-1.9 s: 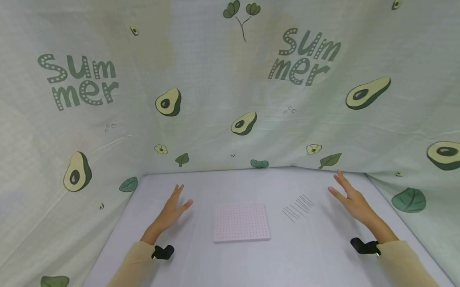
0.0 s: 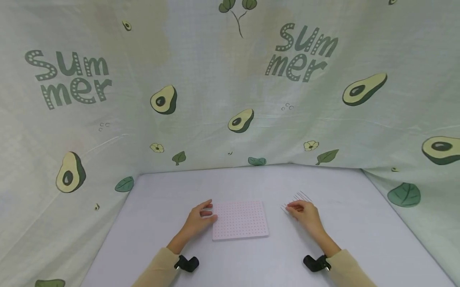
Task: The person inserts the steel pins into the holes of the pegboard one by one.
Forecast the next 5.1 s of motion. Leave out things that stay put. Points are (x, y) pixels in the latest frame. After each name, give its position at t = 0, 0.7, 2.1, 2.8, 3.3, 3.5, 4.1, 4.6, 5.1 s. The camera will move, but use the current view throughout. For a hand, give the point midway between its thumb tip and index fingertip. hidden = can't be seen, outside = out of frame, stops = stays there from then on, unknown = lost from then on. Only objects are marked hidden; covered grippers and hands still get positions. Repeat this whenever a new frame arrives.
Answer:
thin steel pin: (286, 213) (286, 213) (285, 213) (284, 210) (281, 206) (279, 203) (268, 204) (249, 205) (234, 208)
right hand: (291, 210) (289, 213) (288, 215) (288, 212) (286, 208) (284, 205) (271, 203) (253, 202) (237, 206)

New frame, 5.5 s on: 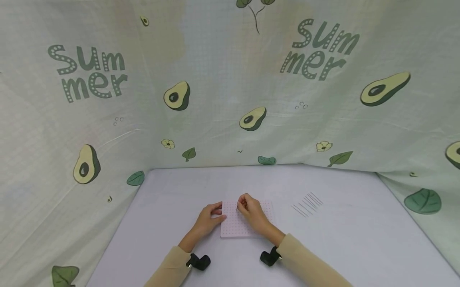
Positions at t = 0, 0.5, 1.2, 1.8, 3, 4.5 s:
right hand: (239, 206) (238, 207) (239, 207) (238, 211) (277, 198) (299, 209)

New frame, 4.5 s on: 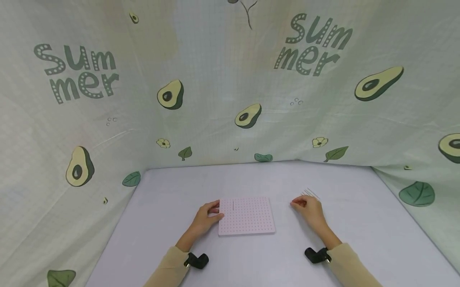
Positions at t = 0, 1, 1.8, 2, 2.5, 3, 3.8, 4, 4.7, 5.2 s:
thin steel pin: hidden (293, 207) (291, 205) (290, 203) (280, 195) (267, 197) (246, 203) (243, 204) (237, 206) (237, 206)
right hand: (296, 206) (297, 209) (296, 208) (295, 205) (284, 199) (269, 196) (249, 201) (246, 203) (240, 205) (240, 205)

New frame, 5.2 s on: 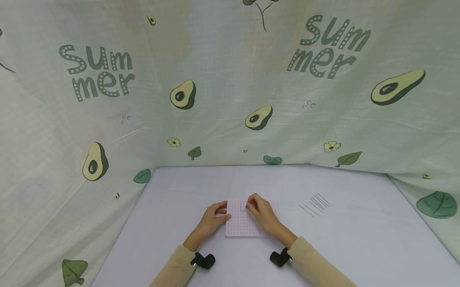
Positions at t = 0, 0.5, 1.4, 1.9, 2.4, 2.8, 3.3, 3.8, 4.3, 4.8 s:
right hand: (249, 207) (247, 207) (255, 206) (264, 203) (280, 200) (293, 200) (302, 202) (307, 206) (309, 210) (310, 211)

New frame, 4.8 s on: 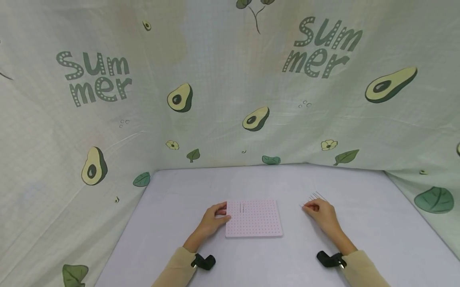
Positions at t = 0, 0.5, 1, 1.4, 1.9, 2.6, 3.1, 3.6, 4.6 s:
thin steel pin: (304, 209) (304, 209) (304, 211) (303, 210) (294, 201) (277, 197) (265, 198) (255, 203) (247, 207)
right hand: (309, 210) (309, 211) (309, 215) (309, 212) (299, 203) (280, 199) (267, 198) (257, 202) (249, 207)

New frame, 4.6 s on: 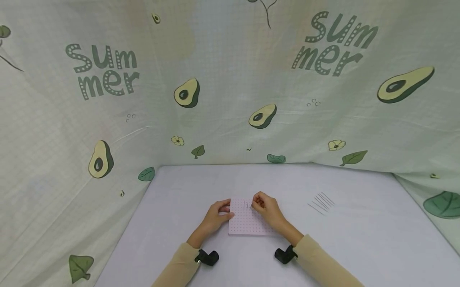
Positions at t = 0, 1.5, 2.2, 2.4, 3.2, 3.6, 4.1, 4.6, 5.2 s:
right hand: (254, 206) (264, 206) (285, 201) (291, 200) (307, 200) (314, 201) (318, 206) (319, 209) (321, 211)

